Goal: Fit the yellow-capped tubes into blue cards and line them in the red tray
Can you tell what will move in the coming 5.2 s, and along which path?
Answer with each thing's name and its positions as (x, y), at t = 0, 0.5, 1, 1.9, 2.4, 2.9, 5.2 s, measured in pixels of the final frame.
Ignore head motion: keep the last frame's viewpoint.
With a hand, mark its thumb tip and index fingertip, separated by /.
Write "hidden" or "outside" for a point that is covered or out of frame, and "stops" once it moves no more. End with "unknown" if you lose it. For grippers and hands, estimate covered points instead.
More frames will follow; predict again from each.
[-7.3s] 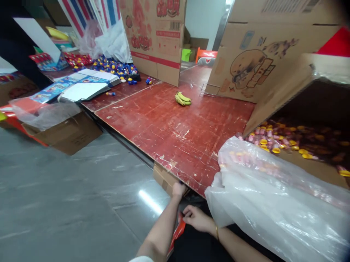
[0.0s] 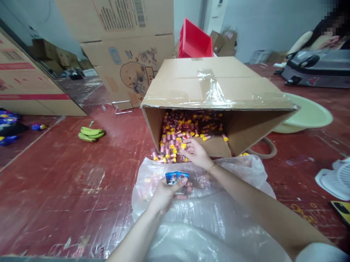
stack of blue cards: (177, 180) (186, 179) (194, 169) (203, 198) (203, 192) (201, 193) hidden
yellow-capped pink tube: (185, 146) (201, 165) (209, 162) (215, 172) (221, 179) hidden outside
left hand: (189, 178)/(187, 178) (199, 177)/(200, 178) (199, 183)/(197, 167) (215, 196)/(215, 198) (217, 195)/(211, 187) (217, 194)/(212, 192) unknown
right hand: (181, 151)/(183, 146) (193, 171)/(195, 164) (199, 170)/(202, 161) (203, 181)/(208, 172) (209, 182)/(211, 175) unknown

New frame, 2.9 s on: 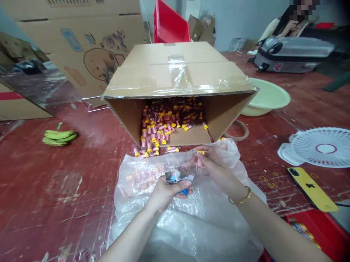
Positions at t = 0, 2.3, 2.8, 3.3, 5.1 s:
yellow-capped pink tube: hidden outside (319, 245) hidden hidden

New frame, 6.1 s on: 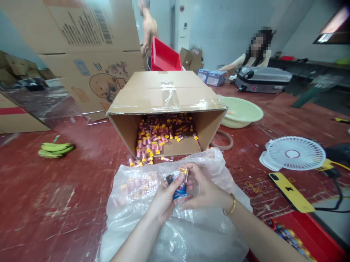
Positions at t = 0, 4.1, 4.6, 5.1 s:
yellow-capped pink tube: hidden (209, 163) (200, 162) (193, 170)
left hand: (185, 175)/(187, 177) (184, 180)/(182, 181) (188, 188)/(184, 192) (189, 186)/(188, 186)
right hand: (180, 201)/(182, 172) (208, 166)/(207, 162) (202, 168)/(208, 163) (194, 168)/(198, 165)

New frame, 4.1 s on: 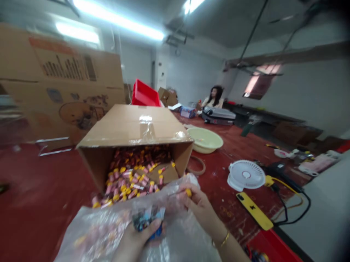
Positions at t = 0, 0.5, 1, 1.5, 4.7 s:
stack of blue cards: (149, 221) (150, 223) (150, 225) (158, 220) (141, 221)
yellow-capped pink tube: (184, 193) (176, 193) (170, 202) (172, 210) hidden
left hand: (160, 217)/(160, 219) (165, 226)/(160, 233) (165, 223)/(166, 223) (169, 212)/(171, 210) (150, 218)/(149, 221)
right hand: (182, 196)/(183, 192) (178, 200)/(182, 193) (170, 200)/(174, 197) (164, 234)/(171, 203) (143, 172)/(145, 175)

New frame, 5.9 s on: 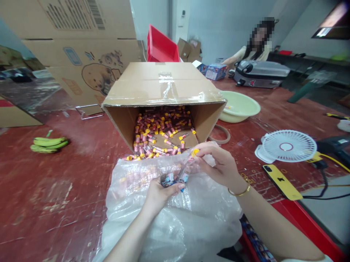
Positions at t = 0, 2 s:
yellow-capped pink tube: (190, 159) outside
right hand: (198, 160)/(197, 159) outside

